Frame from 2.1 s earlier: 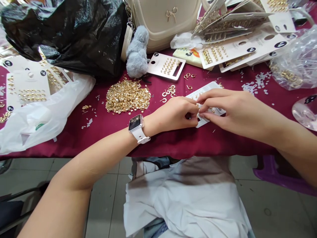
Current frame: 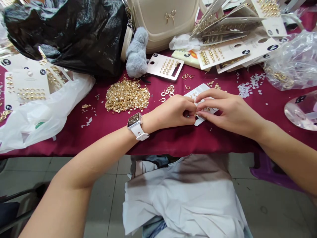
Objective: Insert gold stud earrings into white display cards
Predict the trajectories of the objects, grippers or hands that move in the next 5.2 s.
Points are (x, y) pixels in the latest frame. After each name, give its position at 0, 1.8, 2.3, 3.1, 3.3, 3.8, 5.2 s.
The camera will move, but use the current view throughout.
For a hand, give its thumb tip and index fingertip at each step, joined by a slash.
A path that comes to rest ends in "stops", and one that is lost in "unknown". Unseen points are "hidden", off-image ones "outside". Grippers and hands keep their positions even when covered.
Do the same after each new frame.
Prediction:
white earring display card: (201, 104) (205, 95) (205, 95) (208, 101) (205, 105) (204, 104) hidden

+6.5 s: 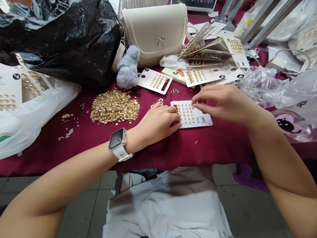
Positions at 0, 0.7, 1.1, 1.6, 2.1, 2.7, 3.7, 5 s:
left hand: (180, 124)/(176, 124) (179, 121)/(176, 122) (179, 121)/(177, 121) (180, 120)/(182, 119) (181, 122)/(176, 121) stops
right hand: (194, 104)/(191, 107) (204, 96)/(203, 97) (201, 98)/(201, 100) (203, 99)/(202, 102) (206, 98)/(201, 101) (203, 99)/(201, 100) (187, 118)/(184, 121) (186, 117)/(183, 121)

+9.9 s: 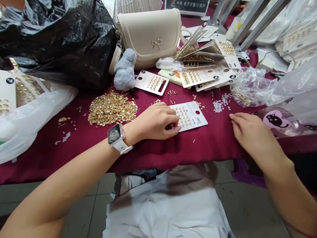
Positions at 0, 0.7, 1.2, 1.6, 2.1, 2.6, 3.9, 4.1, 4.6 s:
left hand: (180, 125)/(172, 128) (175, 114)/(169, 118) (173, 112)/(168, 116) (174, 116)/(171, 116) stops
right hand: (234, 122)/(227, 116) (233, 118)/(229, 113) (232, 114)/(230, 115) (190, 107)/(189, 110) (182, 110)/(179, 114) (181, 111)/(180, 114) (180, 112)/(178, 115) (180, 112)/(178, 115) (181, 112)/(181, 115)

